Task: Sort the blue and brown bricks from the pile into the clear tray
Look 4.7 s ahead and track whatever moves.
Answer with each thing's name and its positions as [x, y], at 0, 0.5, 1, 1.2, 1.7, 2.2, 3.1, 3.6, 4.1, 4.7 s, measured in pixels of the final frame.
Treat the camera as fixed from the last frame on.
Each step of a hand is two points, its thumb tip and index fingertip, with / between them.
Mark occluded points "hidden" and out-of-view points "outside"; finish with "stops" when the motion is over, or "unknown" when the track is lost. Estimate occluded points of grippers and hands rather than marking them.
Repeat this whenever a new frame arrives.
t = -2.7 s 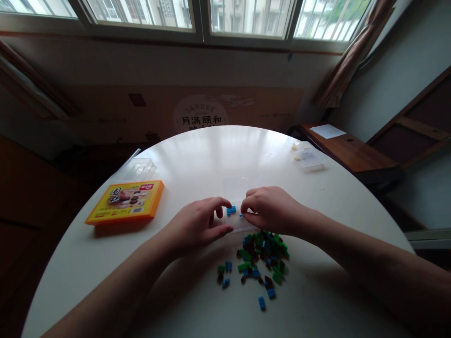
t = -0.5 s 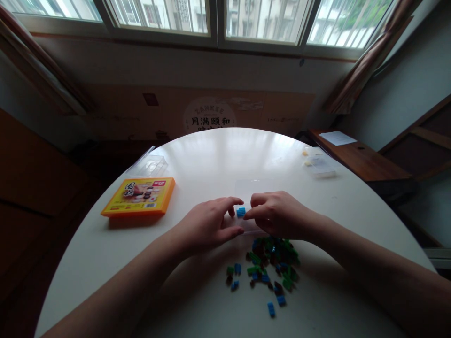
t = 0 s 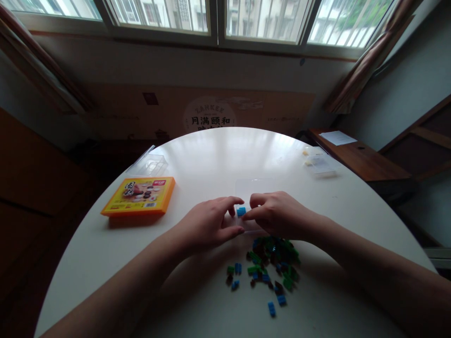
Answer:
left hand: [241, 231]/[243, 206] [242, 231]/[244, 205] [242, 232]/[244, 206] [240, 231]/[243, 206] [241, 231]/[243, 206] [241, 231]/[243, 206] [241, 231]/[243, 206] [241, 229]/[241, 214] [240, 263]/[221, 258] [243, 260]/[219, 252]
right hand: [255, 219]/[245, 223] [259, 209]/[254, 216] [260, 212]/[252, 216] [258, 218]/[247, 223] [254, 221]/[242, 225] [252, 223]/[241, 225] [276, 201]/[263, 205] [283, 237]/[269, 236] [291, 271]/[284, 287] [289, 274]/[285, 290]

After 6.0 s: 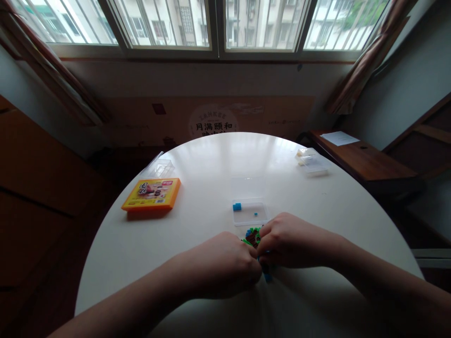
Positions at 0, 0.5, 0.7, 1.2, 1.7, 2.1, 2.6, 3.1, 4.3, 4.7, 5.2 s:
small blue brick: hidden hidden hidden [255, 210] [250, 211] [245, 214] [242, 216] [235, 214] stops
small blue brick: hidden hidden hidden hidden [221, 217] [222, 216] [223, 216] [223, 215] [245, 212] [242, 214] [239, 214]
left hand: [248, 278]/[239, 285] [234, 246]/[235, 251] [217, 215]/[219, 218] [224, 213]/[226, 213] [223, 208]/[225, 211] [219, 216]/[222, 216] [217, 217]/[220, 217] [220, 215]/[222, 218] [234, 213]/[228, 212] [236, 222]/[227, 221] [236, 222]/[225, 224]
right hand: [268, 259]/[267, 264] [260, 234]/[258, 236] [258, 216]/[257, 218] [258, 210]/[255, 212] [253, 211]/[252, 214] [248, 214]/[246, 215] [255, 214]/[245, 219] [251, 215]/[235, 217] [247, 213]/[245, 214] [246, 213]/[243, 215] [250, 216]/[237, 217]

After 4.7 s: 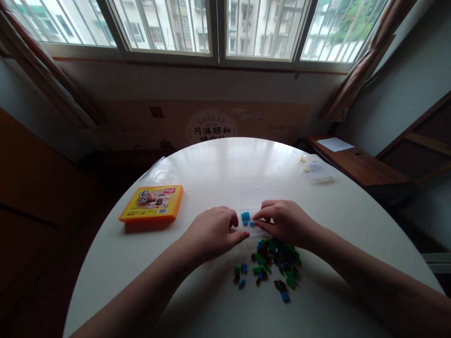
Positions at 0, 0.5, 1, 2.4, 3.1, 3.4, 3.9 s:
left hand: [249, 234]/[237, 232] [248, 233]/[235, 235] [248, 233]/[236, 235] [247, 235]/[246, 225] [256, 244]/[247, 238] [256, 244]/[247, 238] [259, 246]/[248, 235]
right hand: [257, 222]/[253, 224] [261, 226]/[247, 227] [259, 225]/[245, 226] [264, 223]/[252, 226] [264, 223]/[260, 229] [263, 224]/[265, 230] [263, 224]/[264, 230]

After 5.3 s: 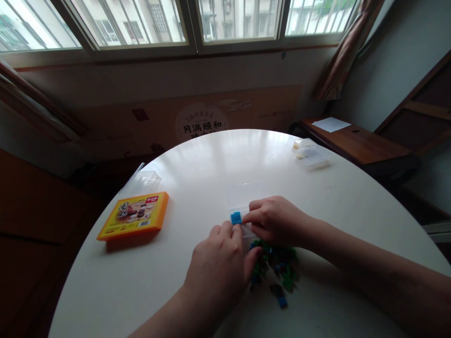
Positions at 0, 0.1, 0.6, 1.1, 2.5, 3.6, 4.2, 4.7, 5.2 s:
left hand: [253, 247]/[241, 239] [252, 247]/[242, 237] [253, 246]/[242, 237] [251, 246]/[241, 239] [230, 217]/[215, 234] [234, 223]/[216, 237] [234, 223]/[216, 237] [227, 212]/[215, 228] [229, 214]/[215, 230]
right hand: [255, 225]/[247, 230] [255, 225]/[247, 228] [255, 225]/[248, 229] [255, 225]/[247, 228] [281, 251]/[287, 259] [294, 237]/[288, 244] [297, 253]/[286, 262] [291, 241]/[289, 250] [283, 241]/[292, 247]

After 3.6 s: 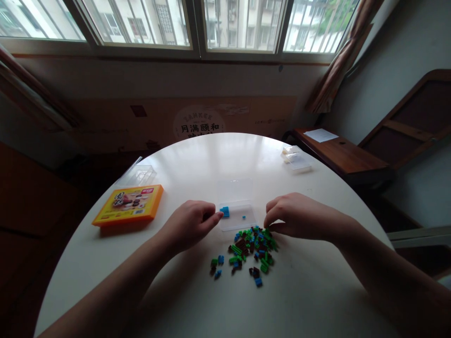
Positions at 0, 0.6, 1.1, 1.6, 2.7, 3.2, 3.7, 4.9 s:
small blue brick: hidden hidden hidden [262, 232] [243, 213] [238, 214] [235, 213] [228, 210]
left hand: [222, 215]/[204, 226] [221, 215]/[204, 227] [216, 205]/[204, 219] [217, 207]/[204, 221] [223, 216]/[215, 226] [224, 218]/[217, 223] stops
right hand: [272, 229]/[268, 235] [273, 242]/[264, 250] [270, 233]/[268, 241] [264, 232]/[271, 238] [248, 215]/[247, 218] [240, 212]/[243, 216] [245, 206]/[237, 210] [239, 213]/[237, 217]

